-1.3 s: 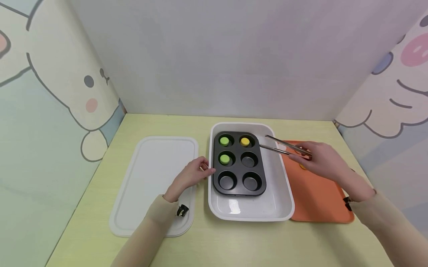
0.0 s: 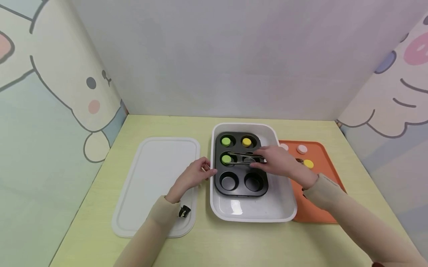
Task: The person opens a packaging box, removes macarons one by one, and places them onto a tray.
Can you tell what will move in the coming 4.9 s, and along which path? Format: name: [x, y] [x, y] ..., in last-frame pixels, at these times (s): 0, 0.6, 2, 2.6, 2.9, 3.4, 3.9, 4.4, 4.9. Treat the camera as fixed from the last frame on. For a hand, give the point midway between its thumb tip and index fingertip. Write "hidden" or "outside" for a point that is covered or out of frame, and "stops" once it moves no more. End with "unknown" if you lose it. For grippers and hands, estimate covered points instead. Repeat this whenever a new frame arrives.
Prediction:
metal tongs: [259, 159] [257, 158] [267, 153] [296, 151] [313, 154] [331, 163] [328, 173] [325, 177] [325, 177]
green macaron: [226, 159] [226, 159] [233, 151] [256, 143] [271, 143] [290, 148] [290, 159] [289, 163] [289, 163]
right hand: [253, 163] [251, 166] [261, 160] [284, 151] [302, 159] [321, 168] [323, 179] [320, 182] [318, 181]

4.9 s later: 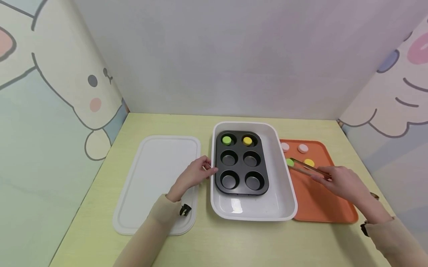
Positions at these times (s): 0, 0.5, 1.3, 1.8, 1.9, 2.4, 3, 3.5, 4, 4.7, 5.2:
metal tongs: [326, 177] [325, 176] [332, 158] [320, 144] [315, 142] [291, 139] [278, 141] [276, 141] [275, 142] [277, 141] [290, 140]
yellow macaron: [247, 140] [247, 140] [247, 140] [247, 140] [247, 140] [247, 140] [247, 140] [247, 140] [248, 140] [248, 138] [255, 134]
right hand: [319, 181] [318, 177] [325, 164] [311, 145] [307, 143] [286, 141] [273, 145] [270, 146] [269, 146] [272, 147] [282, 145]

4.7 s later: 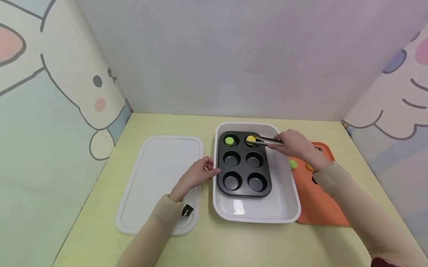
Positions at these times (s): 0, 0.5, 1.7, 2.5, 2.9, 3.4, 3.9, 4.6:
metal tongs: [280, 142] [293, 141] [355, 173] [366, 201] [367, 208] [366, 208] [364, 204] [357, 185]
yellow macaron: [251, 139] [257, 135] [307, 153] [320, 178] [321, 184] stops
right hand: [275, 148] [285, 146] [342, 172] [355, 199] [355, 206] [356, 206] [354, 201] [346, 183]

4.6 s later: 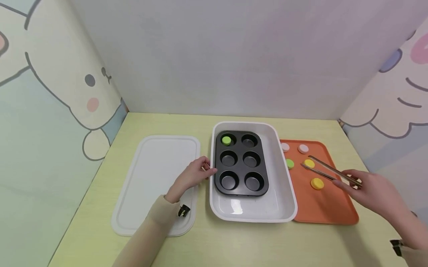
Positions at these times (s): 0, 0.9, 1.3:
metal tongs: [353, 183] [314, 150] [294, 142]
right hand: [343, 182] [306, 151] [287, 143]

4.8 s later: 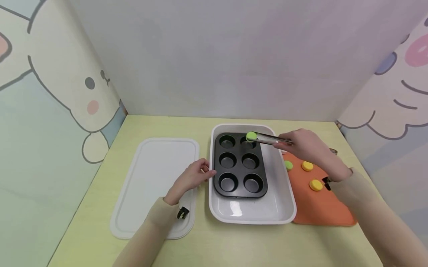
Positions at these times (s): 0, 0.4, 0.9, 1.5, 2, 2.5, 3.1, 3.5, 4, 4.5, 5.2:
metal tongs: [289, 142] [311, 152] [336, 168] [338, 193] [337, 201] [338, 203] [337, 200] [337, 192] [344, 182] [337, 182] [331, 184]
green macaron: [251, 136] [268, 143] [290, 151] [294, 174] [294, 182] stops
right hand: [279, 148] [297, 156] [323, 172] [326, 192] [325, 200] [326, 202] [327, 199] [331, 191] [342, 176] [335, 177] [330, 183]

